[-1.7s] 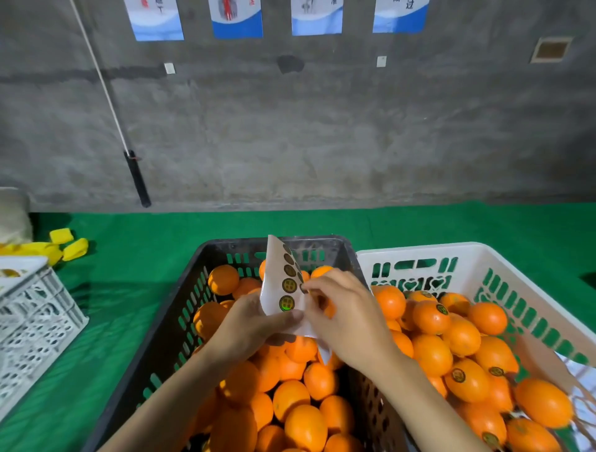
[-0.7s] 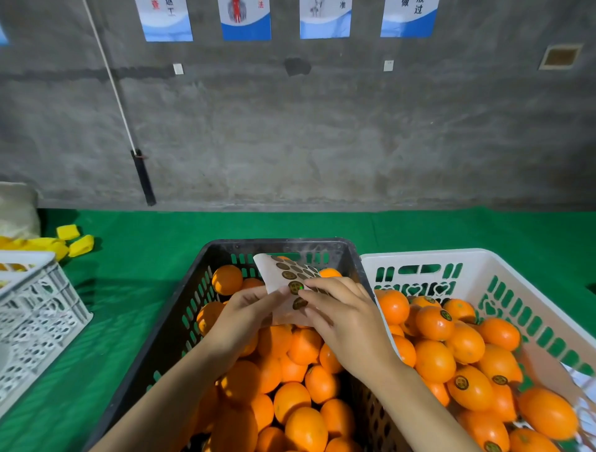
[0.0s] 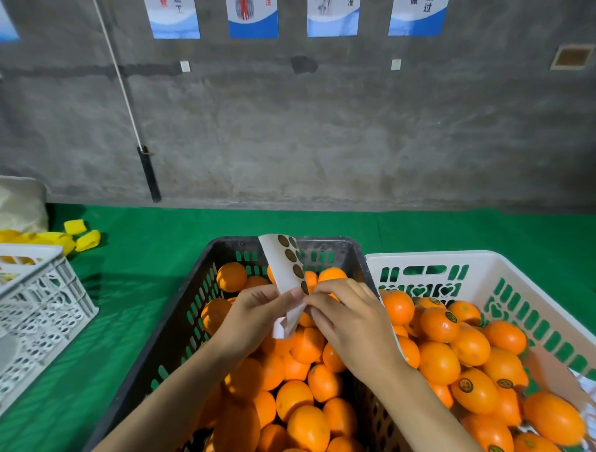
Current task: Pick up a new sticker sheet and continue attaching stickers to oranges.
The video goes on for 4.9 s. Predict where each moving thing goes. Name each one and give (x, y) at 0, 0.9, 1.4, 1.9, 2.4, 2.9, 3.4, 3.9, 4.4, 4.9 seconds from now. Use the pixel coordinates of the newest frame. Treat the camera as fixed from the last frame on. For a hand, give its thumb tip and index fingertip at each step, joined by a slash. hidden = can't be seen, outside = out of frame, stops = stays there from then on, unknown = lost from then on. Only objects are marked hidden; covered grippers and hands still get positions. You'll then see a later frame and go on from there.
white sheet of round stickers: (287, 278) (243, 265) (231, 260) (237, 262) (240, 262) (222, 249) (276, 270) (295, 287) (296, 287) (294, 313)
orange: hidden (242, 333) (242, 333) (242, 333) (244, 331) (314, 269) (434, 286) (408, 291) stops
left hand: (295, 285)/(304, 307) (233, 266)/(236, 258) (227, 264)/(222, 256) (229, 264)/(222, 253) (233, 265)/(226, 254) (221, 256)/(218, 243) (265, 275)/(268, 259) (292, 282)/(305, 284) (296, 289)/(317, 296) (289, 286)/(302, 296)
right hand: (313, 307)/(309, 295) (286, 329)/(281, 336) (250, 324)/(243, 328) (240, 317)/(267, 342) (228, 345)/(261, 332) (297, 280)/(323, 287) (428, 286)/(455, 282) (297, 303)/(301, 286) (309, 298)/(314, 279) (311, 300)/(305, 301)

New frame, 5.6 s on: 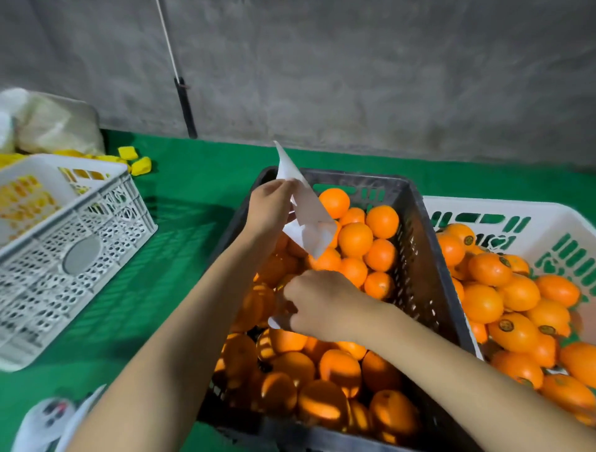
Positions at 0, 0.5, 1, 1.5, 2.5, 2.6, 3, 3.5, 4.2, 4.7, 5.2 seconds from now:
white sheet of round stickers: (305, 207) (287, 198) (300, 205) (292, 192) (353, 215) (357, 220) (369, 220) (363, 230) (341, 224) (349, 231) (376, 244)
orange: (257, 304) (257, 304) (260, 290) (263, 276) hidden hidden hidden hidden hidden hidden hidden
left hand: (295, 182)/(304, 186) (273, 175)/(278, 177) (288, 182)/(291, 183) (271, 176)/(275, 186) (336, 198)/(353, 198) (339, 201)/(349, 203) (373, 219)/(377, 227) (366, 228)/(373, 243) (332, 208)/(327, 216) (340, 218)/(340, 221) (364, 232)/(365, 229)
right hand: (266, 315)/(295, 314) (255, 291)/(261, 298) unknown

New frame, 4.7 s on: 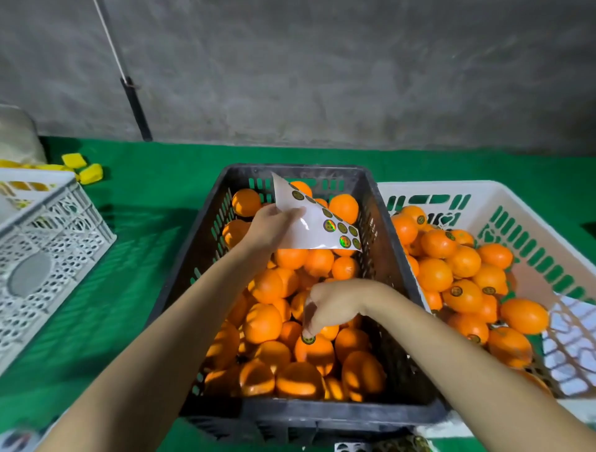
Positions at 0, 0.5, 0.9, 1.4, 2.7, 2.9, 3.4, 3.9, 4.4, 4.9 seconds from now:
white sheet of round stickers: (312, 220) (337, 230) (331, 254) (294, 240) (293, 230) (300, 229) (280, 227) (262, 229) (277, 229) (277, 238)
orange: (314, 354) (314, 354) (314, 345) (311, 288) hidden hidden hidden hidden hidden hidden
left hand: (302, 209)/(302, 211) (326, 219)/(326, 216) (319, 245)/(319, 240) (281, 233)/(292, 231) (299, 245)/(304, 235) (303, 253)/(308, 242) (294, 244)/(287, 239) (274, 232)/(277, 229) (282, 241)/(293, 238) (285, 246)/(289, 230)
right hand: (304, 335)/(323, 330) (305, 341)/(307, 338) (319, 352)/(304, 332) (312, 320)/(317, 274) (309, 254)/(311, 248) (307, 255)/(313, 253) (310, 251)/(318, 272) (323, 248)/(323, 272) (303, 253)/(306, 259) (310, 249)/(310, 273)

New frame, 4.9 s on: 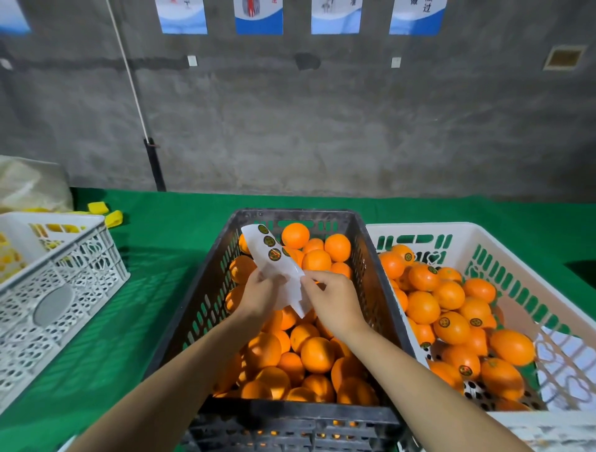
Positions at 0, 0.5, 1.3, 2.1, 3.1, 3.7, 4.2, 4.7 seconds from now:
white sheet of round stickers: (277, 267) (268, 251) (274, 253) (279, 256) (276, 260) (268, 264) (267, 267) (255, 253)
orange: (272, 382) (272, 382) (272, 382) (258, 388) (425, 329) hidden hidden hidden
left hand: (284, 275)/(287, 261) (270, 268)/(273, 254) (277, 272)/(278, 254) (276, 273)/(281, 259) (277, 267)/(281, 263) (279, 276)/(277, 277) (269, 273)/(271, 268) (251, 266)/(252, 263)
right hand: (305, 277)/(305, 297) (320, 271)/(313, 278) (244, 377)/(251, 383) (269, 383)/(240, 370) (373, 254)/(368, 253) (292, 270)/(298, 292) (291, 277)/(281, 279) (286, 304)/(295, 316)

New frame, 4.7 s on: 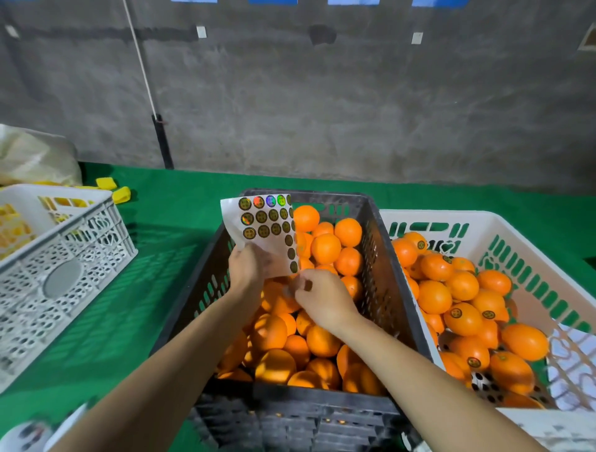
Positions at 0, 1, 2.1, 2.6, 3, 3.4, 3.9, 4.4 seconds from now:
white sheet of round stickers: (264, 235) (271, 247) (239, 227) (268, 237) (283, 233) (296, 253) (295, 275) (294, 286)
orange: (268, 334) hidden (274, 291) (436, 245) (459, 331) stops
left hand: (259, 247)/(260, 245) (270, 238)/(268, 247) (237, 226)/(240, 237) (266, 230)/(267, 238) (278, 244)/(283, 243) (291, 258)/(296, 251) (296, 249)/(305, 264) (288, 247)/(294, 269)
right hand: (295, 287)/(303, 300) (237, 327)/(234, 321) (264, 299)/(281, 275) (446, 241)/(394, 230) (301, 254)/(308, 243) (298, 254)/(304, 231) (300, 255)/(300, 244) (297, 259)/(288, 270)

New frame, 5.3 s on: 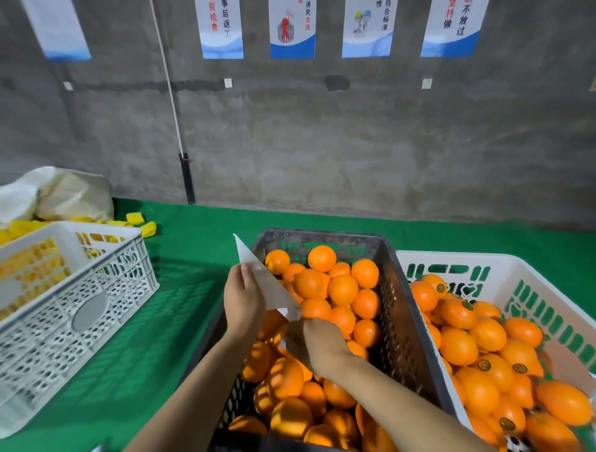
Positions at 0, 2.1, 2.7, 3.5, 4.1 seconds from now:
white sheet of round stickers: (265, 280) (290, 290) (300, 309) (299, 306) (295, 304)
orange: hidden (429, 279) (454, 354) stops
left hand: (244, 263)/(255, 280) (270, 276)/(278, 283) (291, 273)/(306, 282) (298, 283)/(302, 292) (300, 285)/(306, 293)
right hand: (284, 334)/(297, 341) (443, 282)/(394, 271) (304, 295)/(308, 287) (311, 294)/(307, 291) (314, 297)/(308, 316)

